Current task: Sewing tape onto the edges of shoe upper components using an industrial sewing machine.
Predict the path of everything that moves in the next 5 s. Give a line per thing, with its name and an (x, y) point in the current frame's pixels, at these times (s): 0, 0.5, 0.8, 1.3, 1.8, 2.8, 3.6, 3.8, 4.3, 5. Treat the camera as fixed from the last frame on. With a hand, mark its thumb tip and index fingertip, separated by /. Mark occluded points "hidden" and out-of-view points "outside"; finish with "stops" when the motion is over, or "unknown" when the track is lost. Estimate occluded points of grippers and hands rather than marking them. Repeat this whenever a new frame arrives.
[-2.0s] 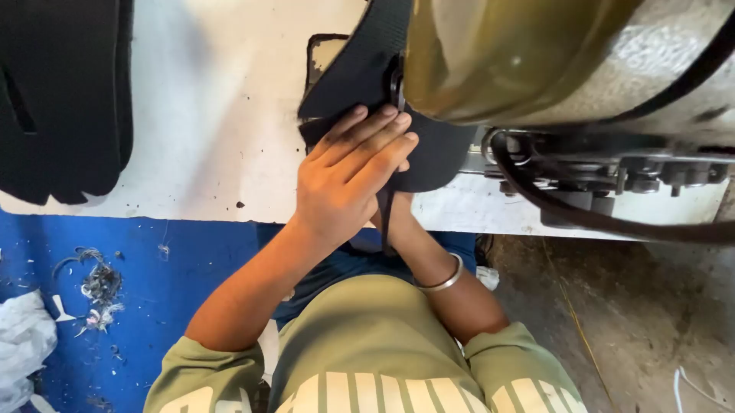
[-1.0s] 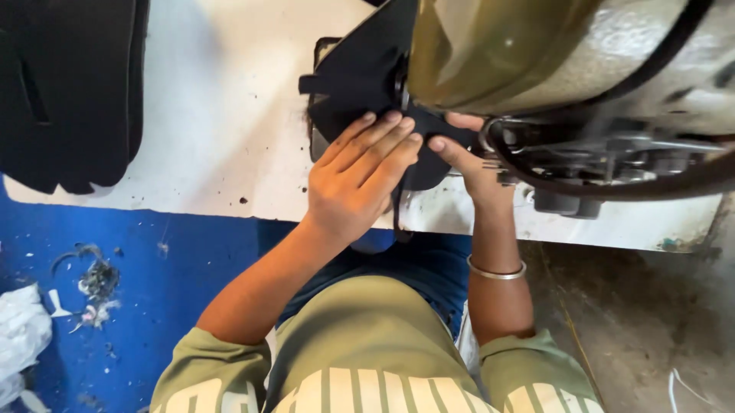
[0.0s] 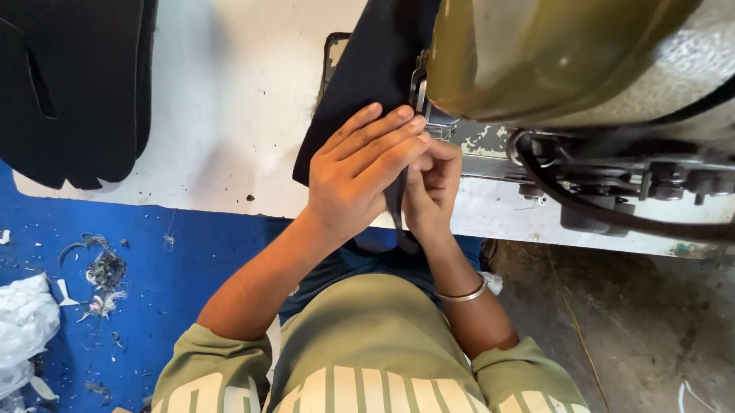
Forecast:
black shoe upper piece: (367, 80) (365, 71) (367, 66) (285, 130) stops
black shoe upper piece: (67, 80) (67, 80) (67, 80) (67, 80) (67, 80) (51, 97) (366, 87) (365, 69) (358, 50) (366, 55)
black binding tape strip: (396, 197) (396, 202) (389, 204) (403, 150) (441, 127) (423, 126) (410, 175) (408, 178) (396, 174) (423, 211)
left hand: (403, 150)/(420, 134) (411, 155)/(421, 137) (416, 159)/(421, 139) (370, 250)/(377, 239) (117, 65)/(16, 60) (34, 54)/outside (387, 138)/(374, 93) (385, 132)/(375, 84) (389, 117)/(370, 66) (402, 134)/(422, 116)
right hand: (412, 165)/(422, 142) (413, 150)/(432, 146) (421, 147)/(438, 147) (428, 154)/(398, 144) (424, 171)/(407, 166) (409, 185)/(393, 181) (392, 264)/(382, 235) (389, 266)/(378, 238) (374, 254)/(363, 232) (447, 216)/(438, 206)

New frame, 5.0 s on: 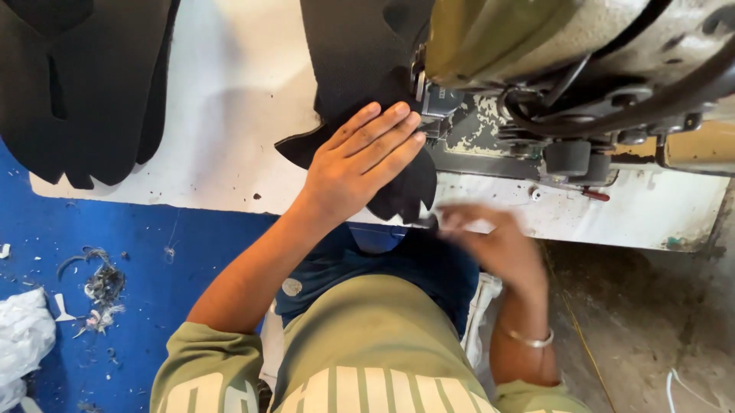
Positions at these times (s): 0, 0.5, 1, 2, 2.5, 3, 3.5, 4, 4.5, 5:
black shoe upper piece: (367, 80) (375, 78) (387, 109) (389, 98) (384, 95) (368, 84) (366, 84) (366, 86) (361, 89) (366, 76)
black binding tape strip: (423, 223) (412, 221) (404, 224) (401, 201) (394, 192) (386, 184) (390, 199) (403, 203) (392, 198) (391, 195)
right hand: (444, 228)/(435, 218) (464, 69)/(460, 72) (450, 177)/(437, 158) (436, 167)/(442, 140) (386, 184)/(401, 149) (331, 151)/(330, 121) (488, 146)/(499, 131) (411, 161)/(430, 141) (403, 178)/(409, 151) (404, 155)/(424, 143)

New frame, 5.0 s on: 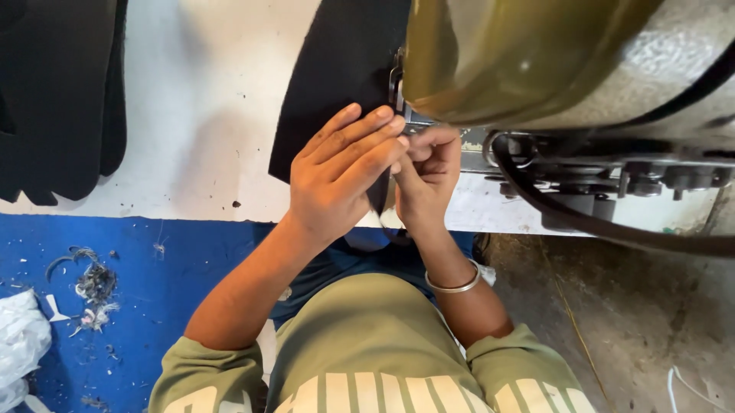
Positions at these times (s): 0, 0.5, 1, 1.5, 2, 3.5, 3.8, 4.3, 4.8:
black shoe upper piece: (339, 75) (328, 66) (286, 75) stops
black shoe upper piece: (46, 98) (46, 98) (46, 98) (58, 88) (236, 162) (282, 224) (256, 236) (201, 193) (329, 107)
black binding tape strip: (380, 197) (363, 205) (418, 130) (405, 127) (408, 130) (398, 179) (389, 187) (390, 184) (384, 187)
left hand: (391, 151)/(400, 137) (380, 144)/(387, 133) (335, 250)/(346, 237) (41, 95)/outside (272, 212)/(274, 190) (322, 235)/(304, 209) (272, 248)/(241, 214) (278, 230)/(242, 210) (356, 164)/(329, 117)
right hand: (394, 151)/(415, 137) (397, 155)/(416, 151) (409, 150)/(393, 146) (397, 166)/(381, 167) (394, 174)/(379, 175) (404, 250)/(383, 249) (407, 265)/(384, 269) (400, 272)/(378, 271) (386, 273)/(363, 270)

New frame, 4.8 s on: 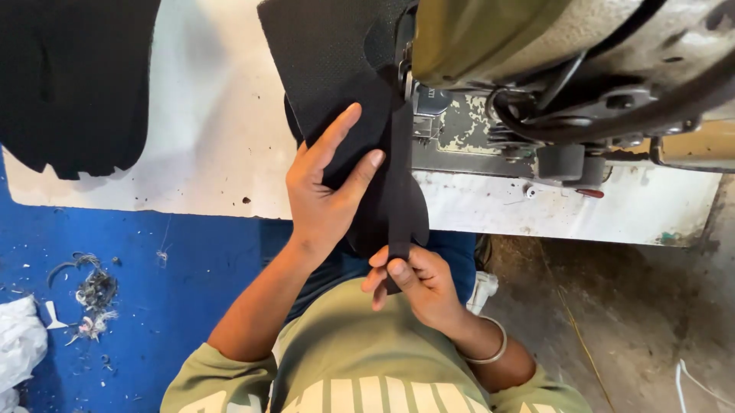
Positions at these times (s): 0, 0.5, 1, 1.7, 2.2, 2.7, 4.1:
black shoe upper piece: (362, 98) (348, 67) (345, 81) (381, 96) (379, 84) (374, 86) (355, 75)
black binding tape strip: (400, 184) (394, 177) (398, 203) (399, 205) (387, 192) (406, 188) (384, 207)
left hand: (377, 157)/(356, 111) (378, 131)/(353, 82) (399, 156)/(409, 134) (406, 150)/(405, 134) (402, 145)/(405, 126) (416, 140)/(414, 117) (408, 144)/(409, 124)
right hand: (401, 264)/(378, 263) (382, 251)/(363, 250) (466, 201)/(439, 201) (434, 190)/(436, 168) (434, 160)/(424, 144) (401, 177)/(409, 144) (420, 145)/(439, 123)

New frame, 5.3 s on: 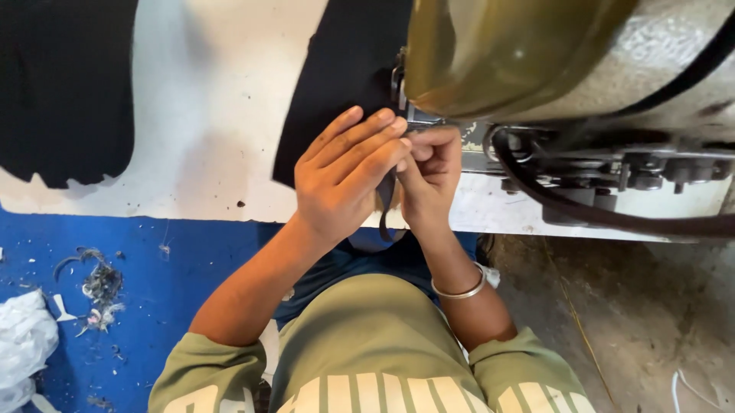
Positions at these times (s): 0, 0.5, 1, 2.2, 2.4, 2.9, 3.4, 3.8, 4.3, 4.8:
black shoe upper piece: (342, 80) (364, 60) (262, 167) stops
black shoe upper piece: (60, 86) (60, 86) (60, 86) (203, 168) (296, 162) (346, 106) (342, 84) (353, 101) (347, 87) (386, 101)
black binding tape strip: (386, 201) (377, 202) (400, 164) (420, 136) (407, 153) (408, 182) (395, 178) (393, 177) (402, 202) (369, 223)
left hand: (394, 150)/(401, 140) (403, 149)/(407, 133) (366, 254)/(375, 244) (261, 211)/(240, 179) (336, 195)/(327, 173) (383, 172)/(369, 125) (379, 150)/(361, 101) (379, 126)/(357, 75) (401, 161)/(411, 144) (403, 163)/(412, 143)
right hand: (400, 152)/(416, 139) (414, 141)/(431, 139) (407, 148)/(388, 139) (410, 194)/(399, 184) (399, 229)/(388, 212) (402, 268)/(387, 242) (382, 254)/(369, 234) (378, 254)/(365, 234) (462, 181)/(446, 179) (442, 193)/(454, 167)

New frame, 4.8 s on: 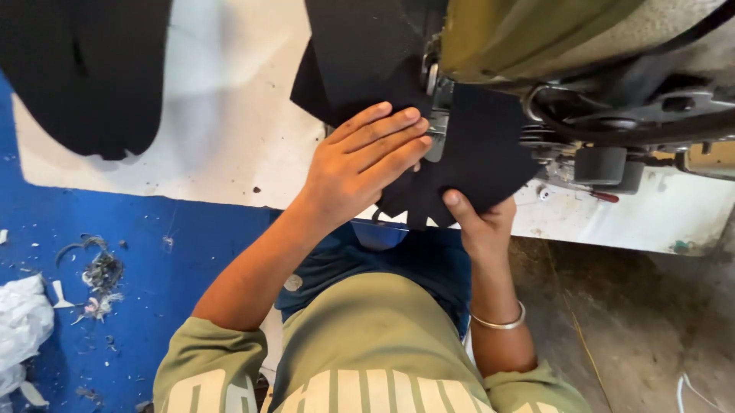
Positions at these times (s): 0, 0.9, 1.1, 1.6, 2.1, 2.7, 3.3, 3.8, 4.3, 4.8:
black shoe upper piece: (402, 98) (398, 90) (394, 85) (386, 85) (378, 75) (380, 73) (373, 72) (375, 77) (370, 72) (371, 53)
black binding tape strip: (379, 215) (411, 202) (417, 199) (405, 198) (405, 202) (417, 196) (412, 199) (400, 197) (401, 195) (393, 194)
left hand: (415, 158)/(426, 138) (426, 147)/(431, 125) (425, 144)/(431, 121) (423, 146)/(429, 123) (410, 147)/(429, 123) (424, 147)/(429, 127) (413, 143)/(429, 123) (420, 146)/(432, 130) (418, 146)/(429, 131) (418, 139)/(425, 124)
right hand: (449, 193)/(462, 168) (437, 165)/(441, 144) (424, 167)/(429, 144) (390, 176)/(401, 145) (344, 180)/(345, 166) (456, 131)/(473, 116) (423, 166)/(426, 144) (412, 169)/(421, 149) (416, 153)/(431, 130) (439, 132)/(450, 128)

